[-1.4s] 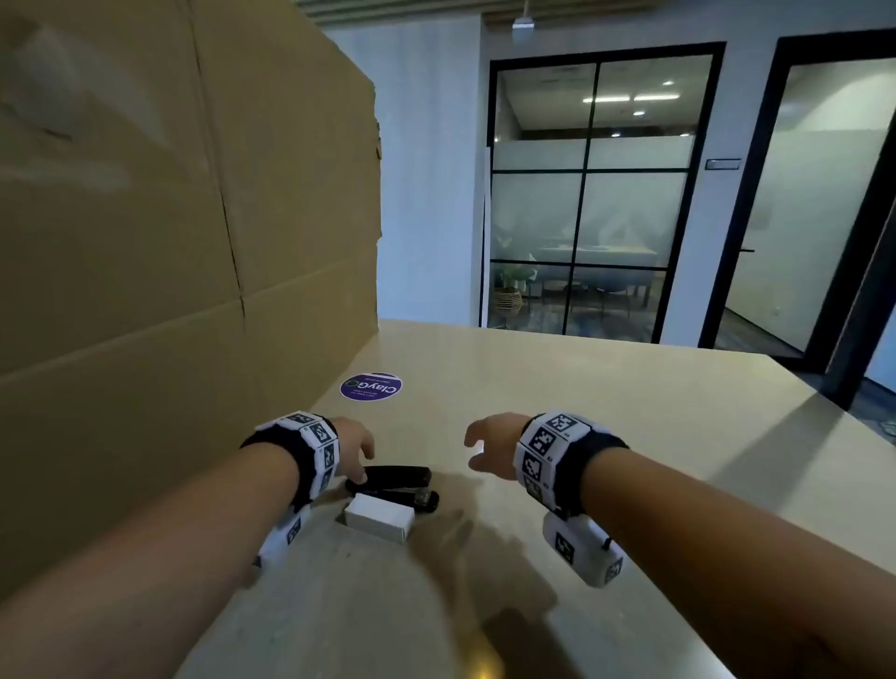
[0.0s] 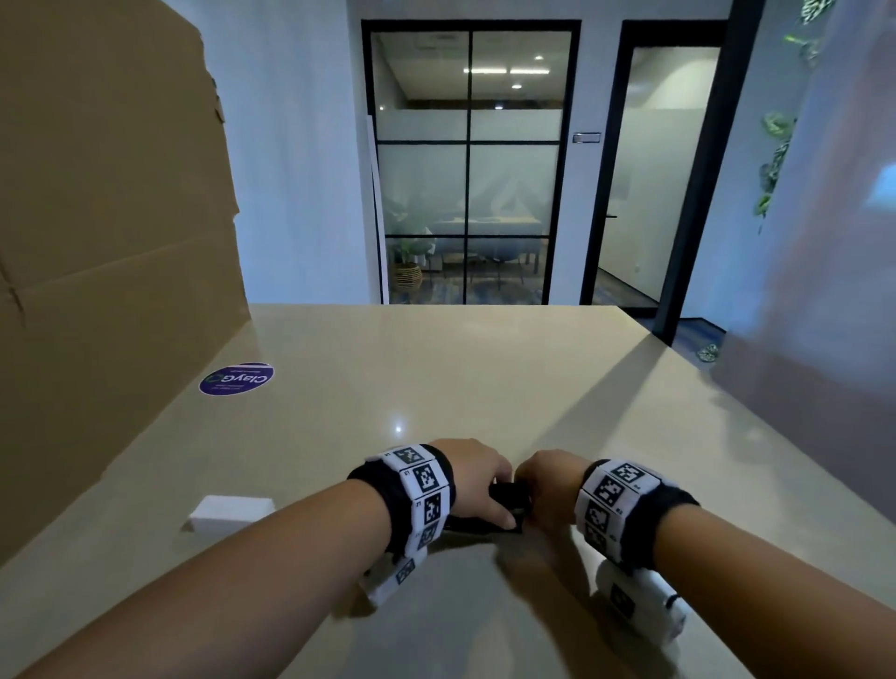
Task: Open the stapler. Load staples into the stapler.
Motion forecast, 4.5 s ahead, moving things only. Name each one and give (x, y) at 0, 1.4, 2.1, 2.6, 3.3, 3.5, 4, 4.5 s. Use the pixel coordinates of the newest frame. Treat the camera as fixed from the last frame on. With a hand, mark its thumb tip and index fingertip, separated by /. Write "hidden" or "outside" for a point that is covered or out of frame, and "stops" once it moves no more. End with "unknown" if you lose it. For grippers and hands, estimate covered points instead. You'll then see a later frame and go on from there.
black stapler: (497, 507) (472, 525) stops
small white staple box: (232, 515) (232, 515) (245, 520) (368, 469) (492, 464) stops
left hand: (516, 523)/(497, 503) (388, 530)/(391, 510) (216, 545)/(245, 498) (362, 488)/(363, 467) (482, 473)/(489, 453) (480, 473)/(489, 455) (484, 475)/(488, 451) (500, 483)/(484, 463)
right hand: (528, 524)/(524, 510) (554, 529)/(547, 512) (556, 530)/(548, 514) (558, 535)/(546, 514) (503, 461)/(483, 436) (498, 458)/(482, 440) (500, 454)/(499, 440) (490, 451)/(478, 436)

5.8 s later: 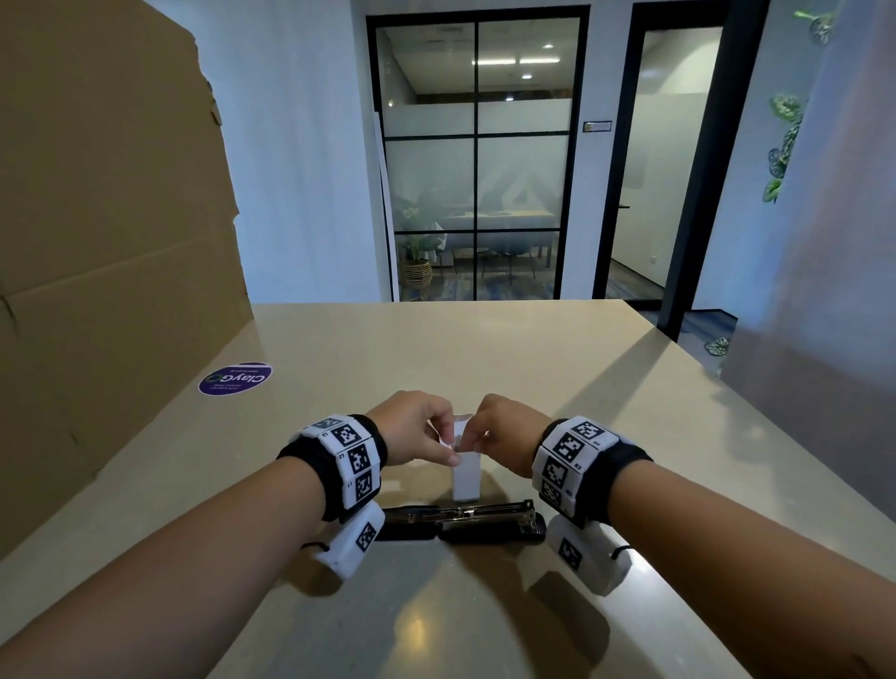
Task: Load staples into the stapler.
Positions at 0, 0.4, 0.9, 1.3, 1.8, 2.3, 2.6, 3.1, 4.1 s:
right hand: (470, 445)/(463, 449) (480, 454)/(454, 453) (474, 461)/(456, 455) (475, 458)/(462, 455) (474, 457)/(462, 448) (467, 432)/(460, 432) (466, 410)/(466, 390) (499, 392)/(486, 377) (457, 438)/(471, 428)

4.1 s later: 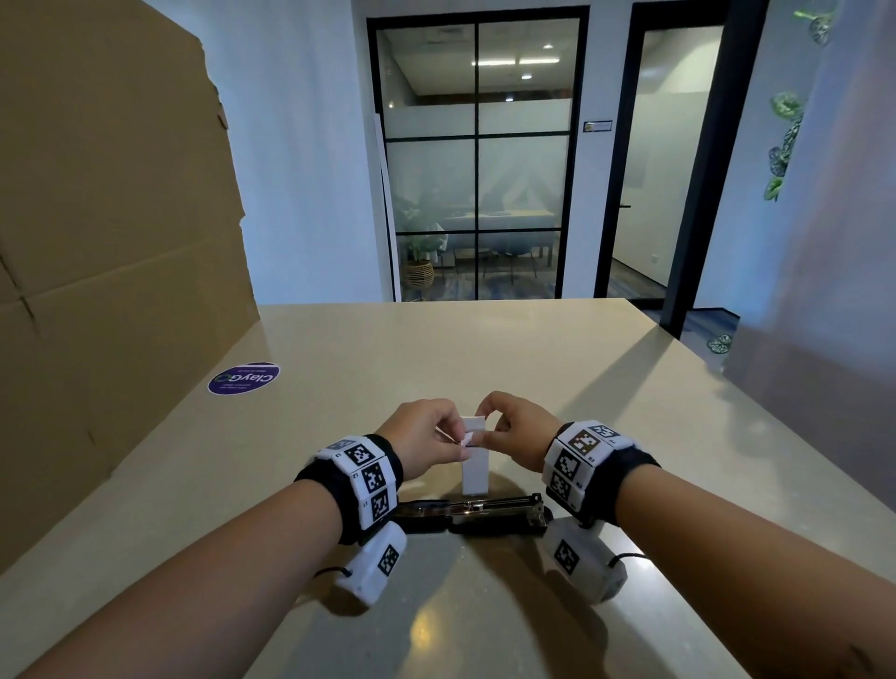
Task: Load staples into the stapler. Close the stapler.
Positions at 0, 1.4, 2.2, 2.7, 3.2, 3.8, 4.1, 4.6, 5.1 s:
black stapler: (458, 515) (458, 515) (458, 515) (458, 517) (452, 517) (452, 516) (451, 514) (459, 511) (488, 506)
left hand: (469, 454)/(462, 442) (470, 453)/(465, 441) (444, 506)/(442, 475) (422, 537)/(433, 510) (388, 535)/(402, 508) (367, 530)/(376, 506) (369, 521)/(376, 502) (399, 479)/(404, 462) (507, 478)/(501, 460)
right hand: (466, 433)/(479, 423) (475, 443)/(467, 441) (483, 458)/(482, 448) (498, 428)/(497, 430) (511, 488)/(481, 476) (504, 496)/(480, 480) (520, 505)/(494, 482) (536, 511)/(536, 496) (537, 509)/(539, 494)

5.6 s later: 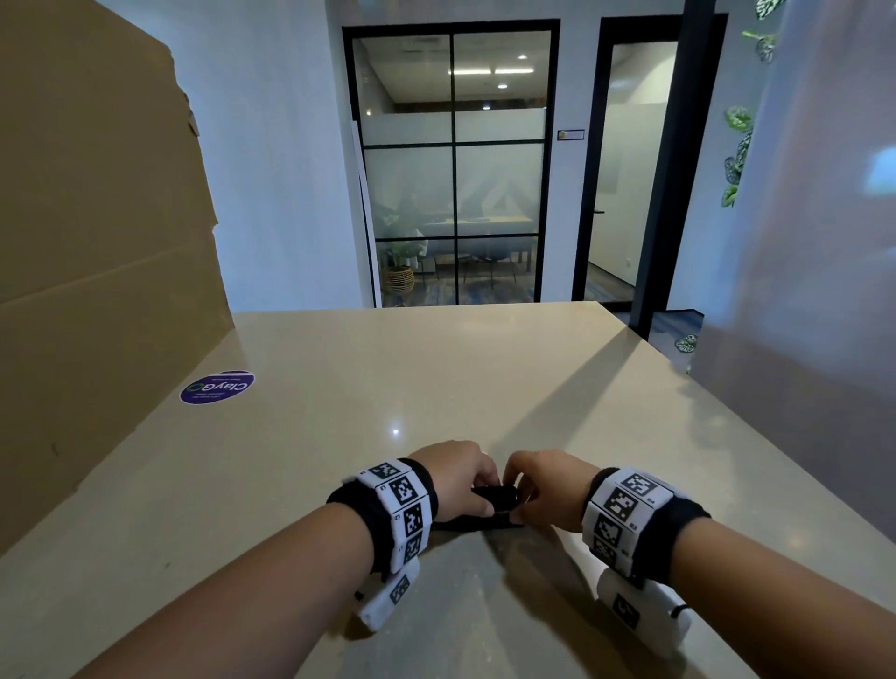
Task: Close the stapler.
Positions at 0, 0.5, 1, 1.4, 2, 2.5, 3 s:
black stapler: (489, 508) (470, 509) (475, 511) (480, 489) (334, 474) (236, 480) (206, 482)
small white staple box: (457, 469) (471, 469) (464, 468) (381, 473) (215, 523) (155, 524) (142, 520)
left hand: (492, 505)/(499, 491) (459, 461)/(471, 453) (452, 474)/(471, 452) (368, 458)/(395, 461) (220, 502)/(248, 503) (184, 508)/(156, 528) (176, 506)/(144, 520)
right hand: (515, 513)/(506, 484) (504, 504)/(499, 481) (516, 496)/(486, 484) (506, 485)/(493, 468) (356, 464)/(339, 452) (270, 466)/(244, 458) (248, 470)/(217, 464)

